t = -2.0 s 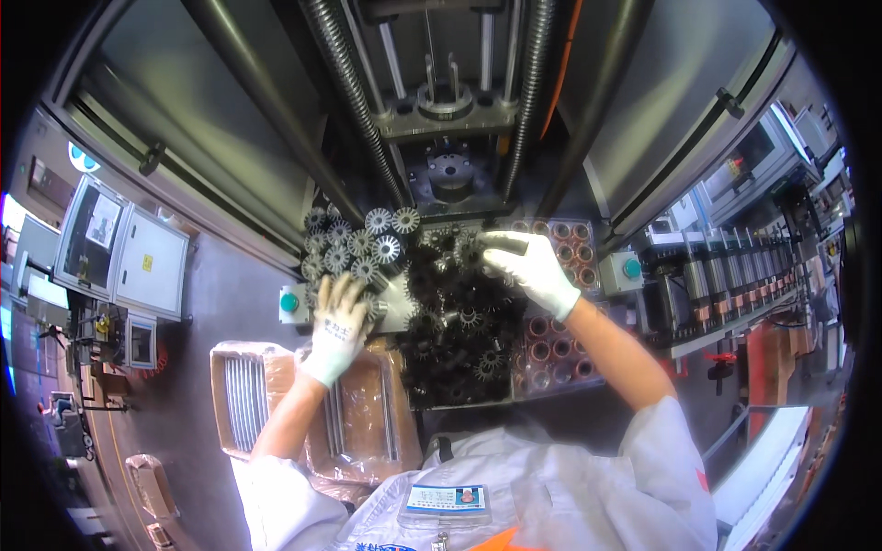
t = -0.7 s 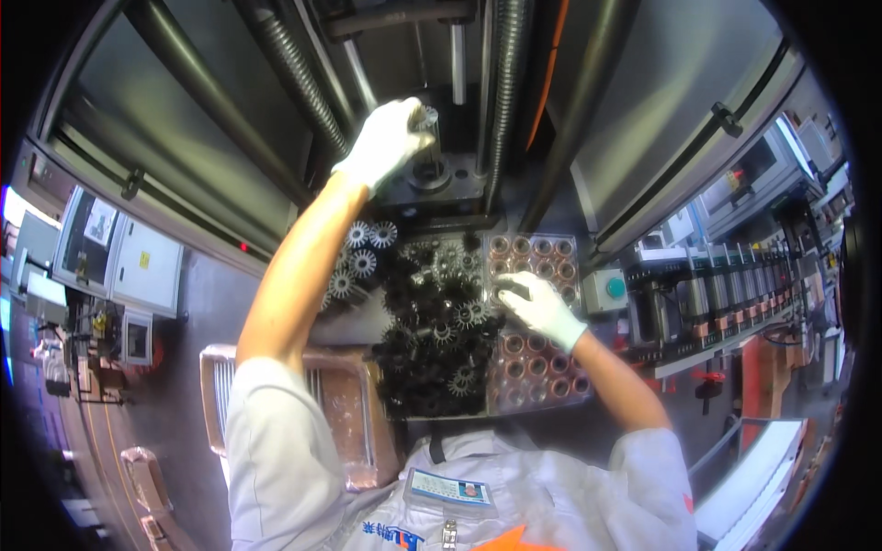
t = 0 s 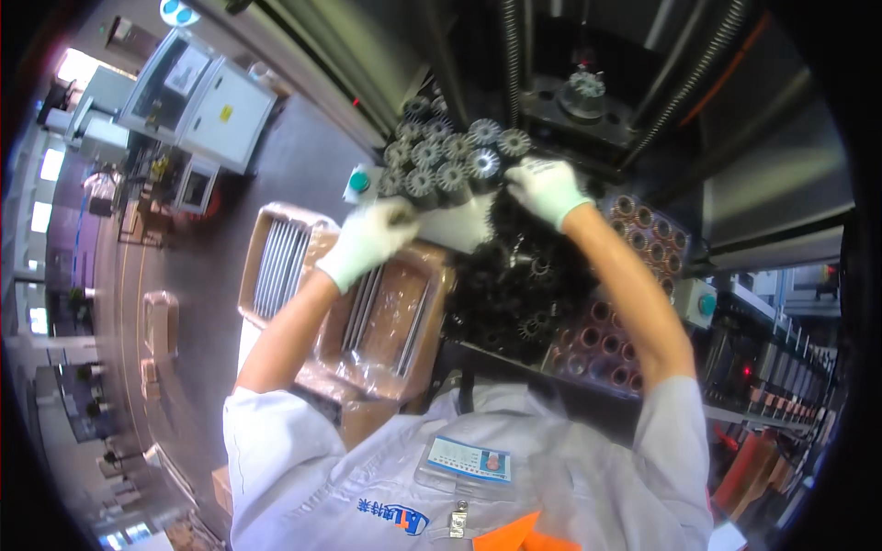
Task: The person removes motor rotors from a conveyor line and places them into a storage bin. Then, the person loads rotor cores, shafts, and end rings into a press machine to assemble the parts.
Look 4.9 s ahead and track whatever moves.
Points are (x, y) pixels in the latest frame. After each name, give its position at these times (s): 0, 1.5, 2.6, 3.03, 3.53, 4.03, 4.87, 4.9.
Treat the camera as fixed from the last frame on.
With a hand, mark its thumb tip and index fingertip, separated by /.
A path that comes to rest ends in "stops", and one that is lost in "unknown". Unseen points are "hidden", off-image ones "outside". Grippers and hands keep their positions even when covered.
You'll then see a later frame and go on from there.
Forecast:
black plastic end ring: (507, 182) (579, 66) hidden hidden hidden hidden hidden hidden
steel shaft: hidden (416, 217) outside hidden hidden hidden hidden hidden
copper commutator ring: hidden hidden hidden hidden hidden (615, 351) (341, 460) (341, 463)
left hand: (414, 230)/(409, 215) (434, 246)/(435, 233) outside (550, 323)/(562, 297) (596, 384)/(605, 370) (616, 374)/(612, 360) (350, 465)/(343, 461) (348, 468)/(340, 464)
right hand: (511, 189)/(514, 181) (597, 83)/(591, 56) (715, 324)/(724, 300) (701, 313)/(701, 291) (653, 356)/(657, 339) (651, 347)/(650, 331) (310, 451)/(291, 436) (303, 452)/(285, 436)

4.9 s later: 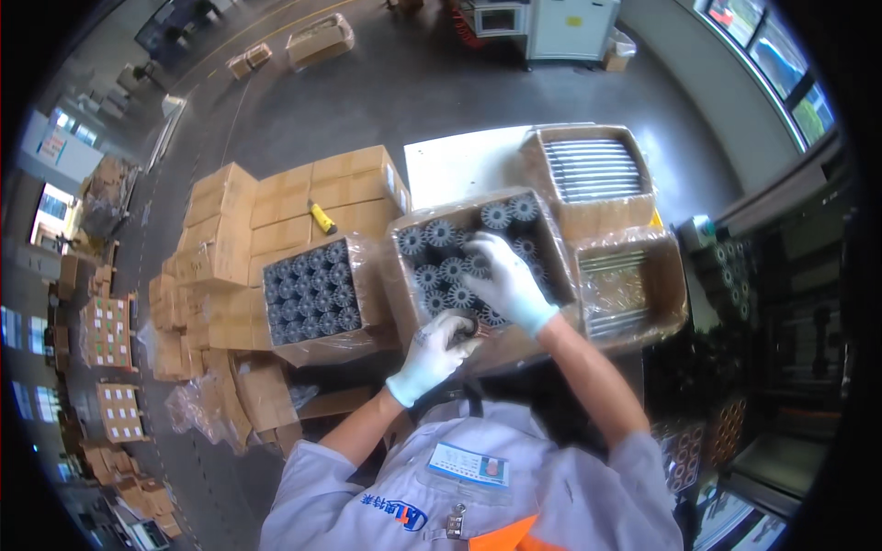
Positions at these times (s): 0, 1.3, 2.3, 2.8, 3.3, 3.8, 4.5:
grey slotted rotor core: hidden hidden hidden hidden hidden (786, 344) (713, 490)
grey slotted rotor core: (477, 263) (561, 228) (715, 286) stops
copper commutator ring: (475, 329) (477, 318) (638, 373) (694, 376) (705, 350) (691, 358) (764, 342)
left hand: (478, 341)/(472, 329) (472, 328)/(468, 320) (628, 380)/(626, 369) (689, 376)/(683, 373) (694, 351)/(693, 349) (683, 356)/(678, 354) (757, 342)/(757, 333)
right hand: (466, 280)/(471, 248) (553, 256)/(563, 228) (705, 299)/(715, 280) (736, 364)/(740, 355) (764, 352)/(774, 367) (773, 330)/(780, 341) (697, 484)/(702, 488)

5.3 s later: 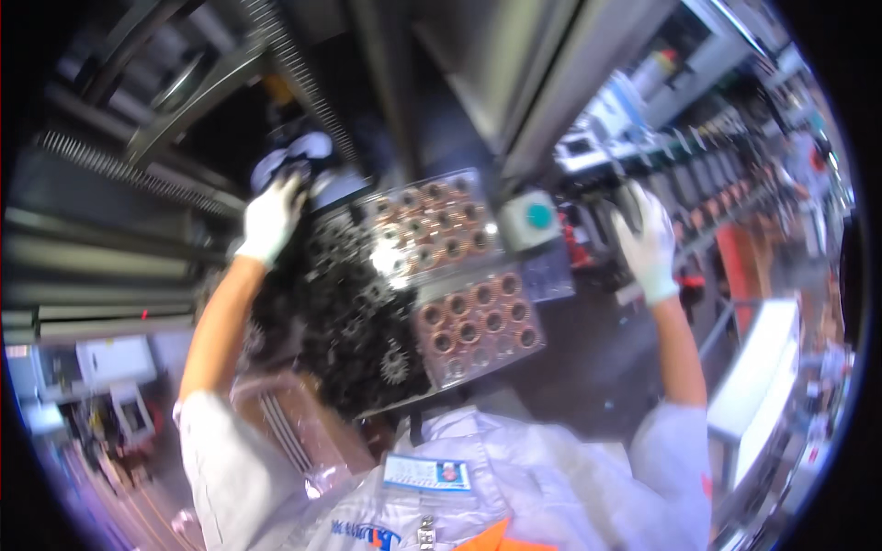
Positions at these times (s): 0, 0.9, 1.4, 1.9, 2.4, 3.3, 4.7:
grey slotted rotor core: (627, 207) (608, 231) stops
grey slotted rotor core: (254, 342) (254, 342) (260, 337) (252, 346) (222, 255) (268, 150) (265, 161)
black plastic end ring: hidden (354, 263) (351, 265) (249, 166) (275, 163) hidden hidden
black plastic end ring: hidden hidden hidden hidden hidden (355, 297) (308, 234)
left hand: (300, 195)/(296, 176) (218, 347)/(200, 328) (270, 357)/(257, 338) (267, 366)/(246, 362) (236, 273)/(213, 272) (272, 156)/(258, 141) (313, 420)/(303, 416)
right hand: (618, 215)/(632, 184) (359, 278)/(362, 241) (356, 266)/(365, 256) (275, 163)/(263, 148) (288, 139)/(286, 115) (363, 306)/(358, 297) (308, 237)/(299, 217)

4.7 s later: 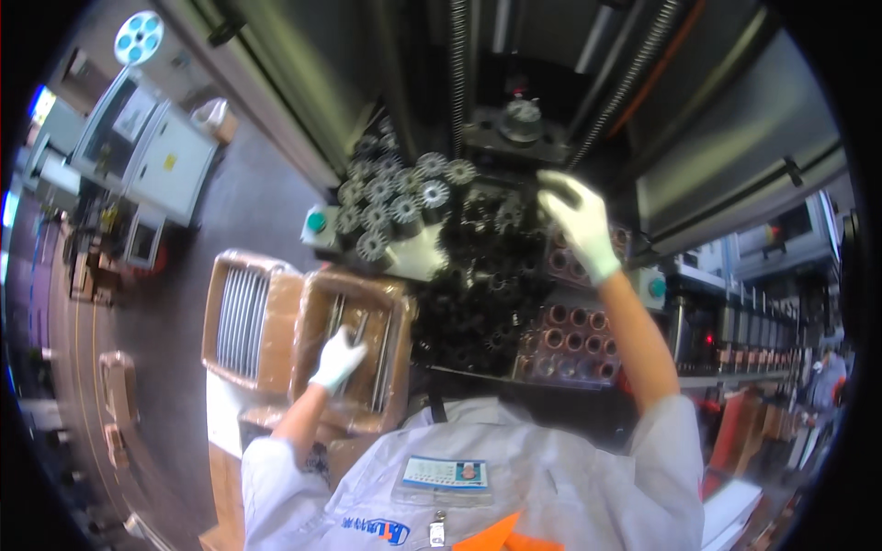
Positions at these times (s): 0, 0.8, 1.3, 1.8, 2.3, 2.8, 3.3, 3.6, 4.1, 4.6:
black plastic end ring: (540, 196) (532, 110) hidden hidden hidden hidden hidden hidden hidden hidden
steel shaft: (358, 332) (399, 203) (538, 22) outside hidden hidden hidden hidden hidden hidden
copper commutator ring: hidden hidden hidden hidden hidden hidden hidden (595, 349) (643, 408) (651, 403)
red air blow gun with coiled hose: (709, 411) (709, 411) (709, 411) (709, 411) (709, 411) (709, 411) (709, 411) (709, 411) (706, 403) (749, 438)
left hand: (365, 344)/(353, 336) (421, 230)/(420, 225) (559, 35)/(557, 35) (573, 35)/(534, 31) (552, 358)/(558, 341) (586, 365)/(600, 350) (580, 364)/(593, 359) (580, 360)/(591, 354) (643, 415)/(639, 406) (651, 408)/(646, 402)
right hand: (543, 197)/(539, 179) (552, 137)/(535, 110) (611, 277)/(608, 255) (679, 305)/(688, 281) (648, 297)/(645, 279) (661, 392)/(666, 381) (621, 420)/(626, 409) (658, 430)/(668, 420) (699, 407)/(717, 392) (748, 434)/(748, 425)

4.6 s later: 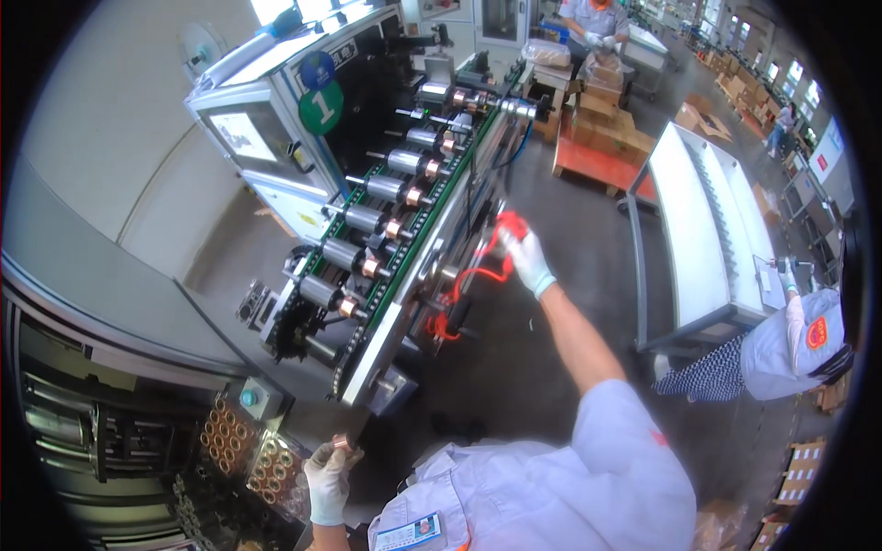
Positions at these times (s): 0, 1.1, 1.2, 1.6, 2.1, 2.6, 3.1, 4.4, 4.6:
grey slotted rotor core: hidden hidden hidden hidden hidden hidden hidden (141, 425) (165, 466)
copper commutator ring: (340, 442) (458, 328) (459, 327) (465, 325) (429, 403) (383, 453) (374, 485) outside (222, 518)
red air blow gun with coiled hose: (511, 225) (533, 108) (547, 97) (559, 118) (485, 307) (491, 240) (440, 307) hidden hidden
left hand: (338, 450)/(342, 444) (460, 326)/(459, 329) (458, 326)/(457, 330) (467, 320)/(461, 327) (425, 407)/(431, 397) (377, 460)/(386, 448) (370, 493)/(375, 478) outside (223, 522)/(222, 522)
right hand: (501, 230)/(497, 222) (526, 115)/(530, 115) (538, 101)/(547, 106) (554, 124)/(555, 125) (488, 328)/(488, 309) (489, 250)/(487, 236) (444, 314)/(437, 298) (147, 433)/(144, 408) (182, 475)/(177, 455)

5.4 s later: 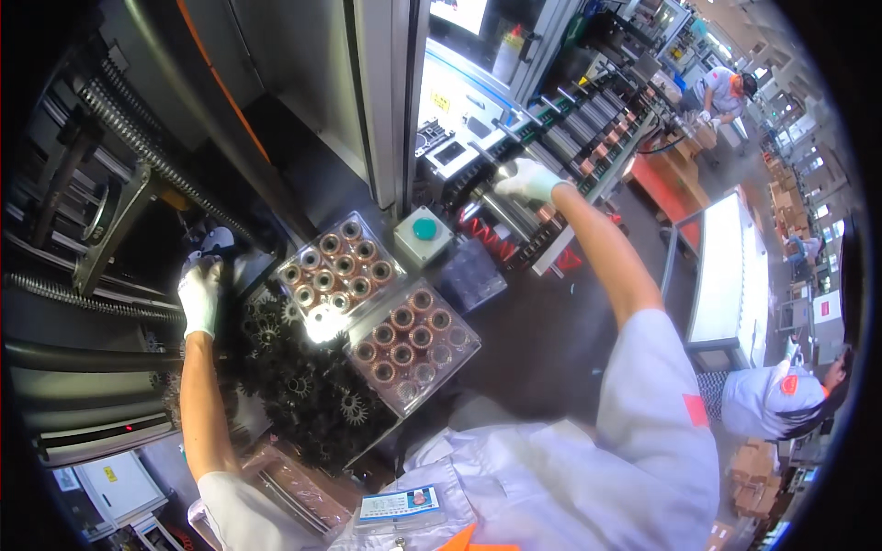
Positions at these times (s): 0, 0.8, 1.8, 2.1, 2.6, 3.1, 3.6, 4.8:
grey slotted rotor core: (507, 175) (471, 234) (471, 234) (471, 234) hidden hidden hidden hidden
grey slotted rotor core: hidden hidden (228, 444) (227, 441) (200, 428) (150, 274) (162, 241) (179, 269)
black plastic end ring: hidden hidden (272, 358) (230, 310) (179, 248) (184, 269) (184, 269) hidden
left hand: (217, 263)/(210, 261) (225, 288)/(213, 273) (240, 451)/(222, 440) (248, 458)/(231, 453) (219, 446)/(197, 445) (161, 287)/(139, 288) (162, 244)/(145, 230) (231, 472)/(219, 463)
right hand: (495, 190)/(510, 173) (367, 345)/(348, 323) (286, 362)/(274, 356) (246, 314)/(233, 302) (189, 232)/(180, 226) (261, 280)/(249, 260) (342, 324)/(329, 310) (281, 434)/(281, 430)

